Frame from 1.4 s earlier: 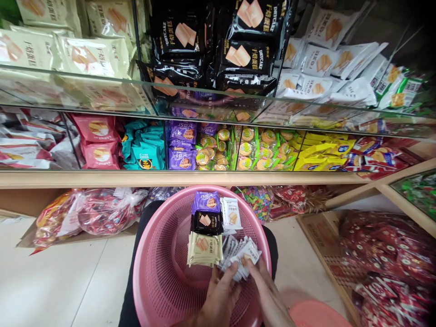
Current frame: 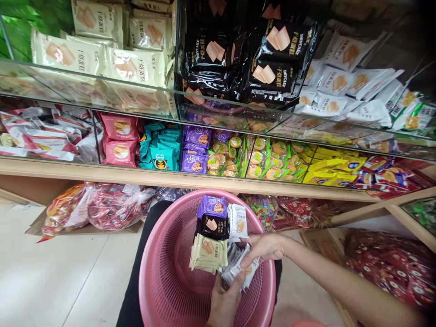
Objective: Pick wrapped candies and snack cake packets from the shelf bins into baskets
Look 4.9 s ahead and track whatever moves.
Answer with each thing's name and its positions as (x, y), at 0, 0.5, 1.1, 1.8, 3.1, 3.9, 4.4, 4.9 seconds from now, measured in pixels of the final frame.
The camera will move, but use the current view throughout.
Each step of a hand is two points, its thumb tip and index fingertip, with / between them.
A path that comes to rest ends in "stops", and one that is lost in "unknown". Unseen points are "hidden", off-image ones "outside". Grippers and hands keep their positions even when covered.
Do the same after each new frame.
bunch of white snack cake packets: (240, 266) (244, 270) (244, 276) (242, 272) (241, 267) (242, 262) stops
right hand: (245, 273)/(230, 255) (245, 272)/(235, 255) (239, 268)/(234, 251) (241, 262)/(239, 238) (243, 256)/(229, 256) (241, 251)/(233, 251) (245, 252)/(234, 250) (244, 253)/(235, 250)

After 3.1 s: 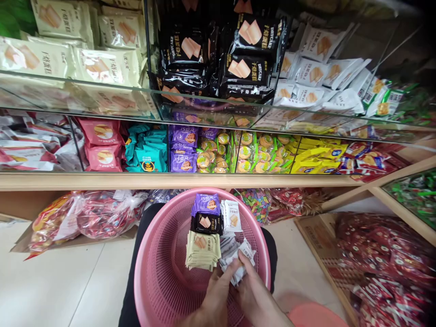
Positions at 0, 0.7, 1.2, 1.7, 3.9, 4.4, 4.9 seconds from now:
bunch of white snack cake packets: (238, 261) (238, 256) (240, 254) (239, 253) (240, 254) (241, 252) (236, 245)
right hand: (238, 250)/(225, 252) (236, 245)/(229, 247) (239, 246)/(230, 245) (239, 247)/(231, 245) (237, 247)/(233, 243) (240, 246)/(232, 242) (241, 238)/(224, 237)

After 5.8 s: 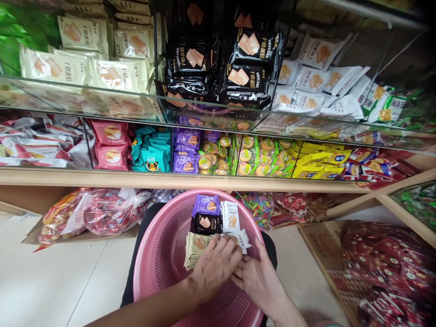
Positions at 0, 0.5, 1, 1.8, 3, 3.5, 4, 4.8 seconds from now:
bunch of white snack cake packets: (240, 242) (240, 241) (241, 242) (239, 242) (233, 250) (235, 247) (234, 246) (236, 243)
left hand: (235, 257)/(239, 248) (233, 253)/(236, 242) (231, 253)/(236, 241) (231, 252)/(236, 241) (203, 282)/(205, 270) (211, 276)/(211, 263) (212, 294)/(214, 284) (189, 236)/(208, 244)
right hand: (253, 237)/(231, 245) (254, 236)/(238, 243) (254, 239)/(236, 245) (248, 243)/(230, 246) (245, 240)/(230, 243) (244, 239)/(231, 243) (244, 238)/(231, 245) (241, 238)/(230, 244)

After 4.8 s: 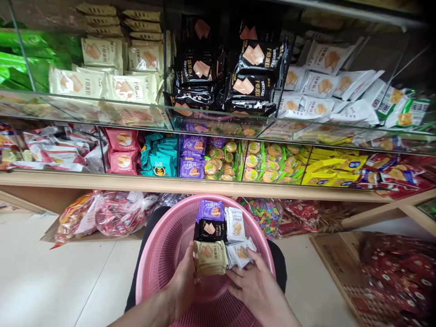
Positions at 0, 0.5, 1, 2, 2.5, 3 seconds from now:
left hand: (194, 241)/(212, 251) (193, 242)/(194, 237) (247, 265)/(237, 246) (235, 257)/(230, 244) (237, 261)/(233, 248) (208, 254)/(206, 238)
right hand: (246, 247)/(235, 252) (247, 247)/(234, 250) (250, 248)/(236, 254) (251, 249)/(234, 255) (262, 270)/(252, 265) (228, 224)/(249, 203)

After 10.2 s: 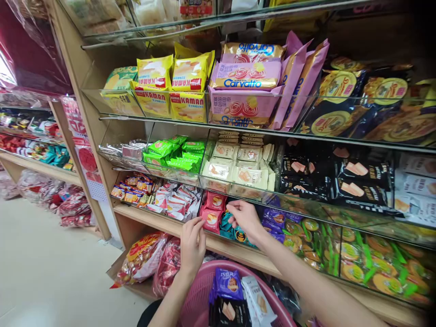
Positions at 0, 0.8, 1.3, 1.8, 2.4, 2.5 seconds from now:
red snack cake packet: (216, 201) (218, 200) (219, 202) (227, 254) (228, 274) (227, 275)
left hand: (201, 230)/(206, 223) (205, 233)/(211, 226) (210, 236)/(218, 229) (206, 224)/(222, 235) (226, 262)/(231, 261) (226, 263)/(231, 261)
right hand: (229, 205)/(228, 206) (229, 198)/(227, 200) (229, 196)/(231, 202) (232, 233)/(236, 241) (230, 205)/(226, 202) (229, 202)/(226, 199)

